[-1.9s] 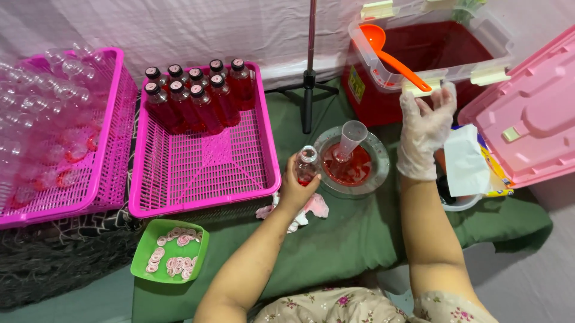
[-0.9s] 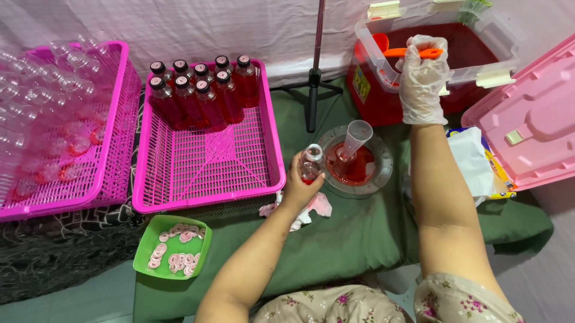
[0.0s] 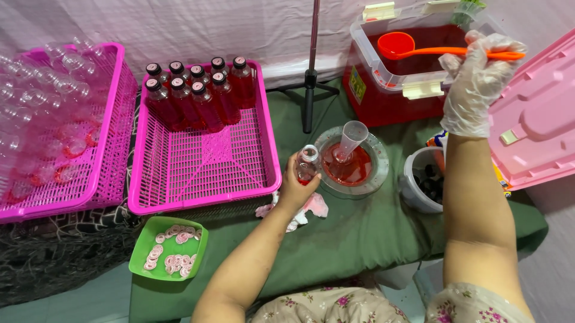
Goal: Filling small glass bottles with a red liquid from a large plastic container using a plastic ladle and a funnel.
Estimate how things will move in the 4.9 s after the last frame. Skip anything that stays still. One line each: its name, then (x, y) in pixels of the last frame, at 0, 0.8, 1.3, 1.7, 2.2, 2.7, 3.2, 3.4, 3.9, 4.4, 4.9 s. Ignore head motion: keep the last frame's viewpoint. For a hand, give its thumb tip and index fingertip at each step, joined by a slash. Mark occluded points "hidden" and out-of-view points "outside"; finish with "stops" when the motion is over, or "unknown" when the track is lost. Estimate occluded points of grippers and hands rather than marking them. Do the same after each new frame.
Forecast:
orange plastic ladle: (436, 50) (472, 56) (459, 102) (440, 130) (434, 132) (431, 131) (420, 137) (416, 143) (445, 101) (419, 61) (397, 59)
right hand: (477, 40)/(493, 43) (543, 55)/(561, 53) (546, 109)/(561, 107) (506, 143)/(511, 133) (487, 150)/(513, 142) (480, 153)/(511, 148) (453, 180)/(466, 189) (449, 194)/(462, 202) (504, 126)/(537, 120) (442, 61)/(463, 58) (419, 76)/(432, 71)

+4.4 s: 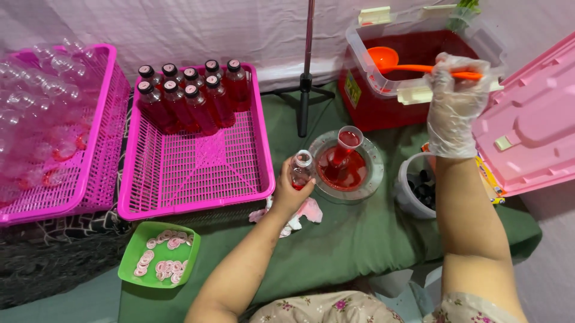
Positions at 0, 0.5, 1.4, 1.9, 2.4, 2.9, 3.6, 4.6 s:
orange plastic ladle: (413, 67) (392, 65) stops
right hand: (435, 68)/(456, 66) (413, 82)/(427, 77) (337, 143)/(375, 111) (330, 147)/(356, 116) (329, 149)/(349, 122) (329, 150)/(351, 120) (329, 151)/(350, 122) (328, 155)/(348, 121)

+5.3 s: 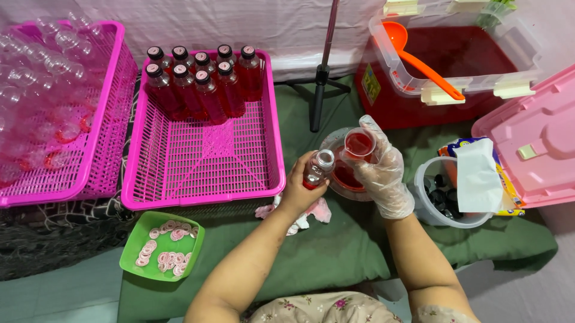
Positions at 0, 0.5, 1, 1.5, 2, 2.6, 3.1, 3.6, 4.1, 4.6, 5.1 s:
clear plastic measuring cylinder: (358, 149) (348, 150) (343, 149) (346, 144) (347, 141) (346, 139) stops
right hand: (341, 155)/(364, 121) (338, 157)/(349, 123) (334, 155)/(341, 131) (333, 149)/(340, 128) (333, 144)/(340, 126) (330, 141)/(339, 118) (331, 138)/(337, 114) stops

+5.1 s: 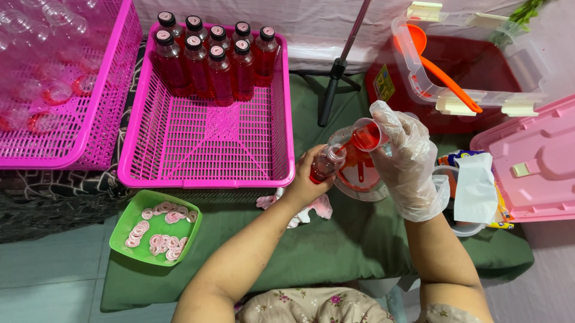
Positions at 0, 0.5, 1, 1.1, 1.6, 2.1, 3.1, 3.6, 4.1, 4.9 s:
right hand: (361, 133)/(373, 107) (362, 131)/(372, 107) (363, 132)/(371, 109) (363, 132)/(371, 109) (364, 126)/(367, 110) (369, 124)/(366, 111) (378, 119)/(359, 111) (369, 126)/(359, 114) (366, 125)/(363, 107) (359, 145)/(388, 123)

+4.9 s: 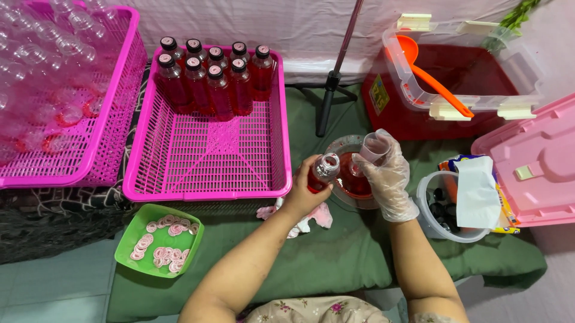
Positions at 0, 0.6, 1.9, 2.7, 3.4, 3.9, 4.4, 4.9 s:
orange plastic ladle: (426, 77) (426, 77) (426, 77) (438, 63) (453, 78) (489, 77) (515, 90) (473, 146)
right hand: (352, 155)/(379, 133) (347, 162)/(380, 127) (436, 109)/(493, 109) (460, 58)/(472, 56) (493, 75)/(511, 77) (550, 81)/outside outside (550, 163)/(563, 160)

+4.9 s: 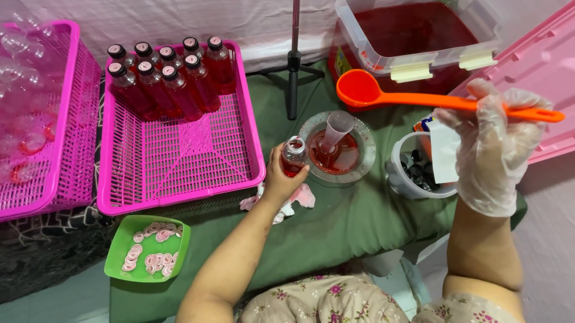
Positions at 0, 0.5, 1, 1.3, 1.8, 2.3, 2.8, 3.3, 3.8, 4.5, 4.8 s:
orange plastic ladle: (428, 100) (411, 116) (410, 122) (413, 125) (410, 124) (396, 135) (419, 116) (415, 28) (382, 37) stops
right hand: (489, 101)/(500, 96) (463, 128)/(481, 119) (459, 135)/(489, 131) (463, 142)/(491, 136) (456, 149)/(487, 145) (441, 189)/(439, 188) (477, 141)/(509, 142) (443, 27)/(467, 27) (413, 53)/(426, 47) (321, 140)/(361, 98) (317, 137)/(350, 99)

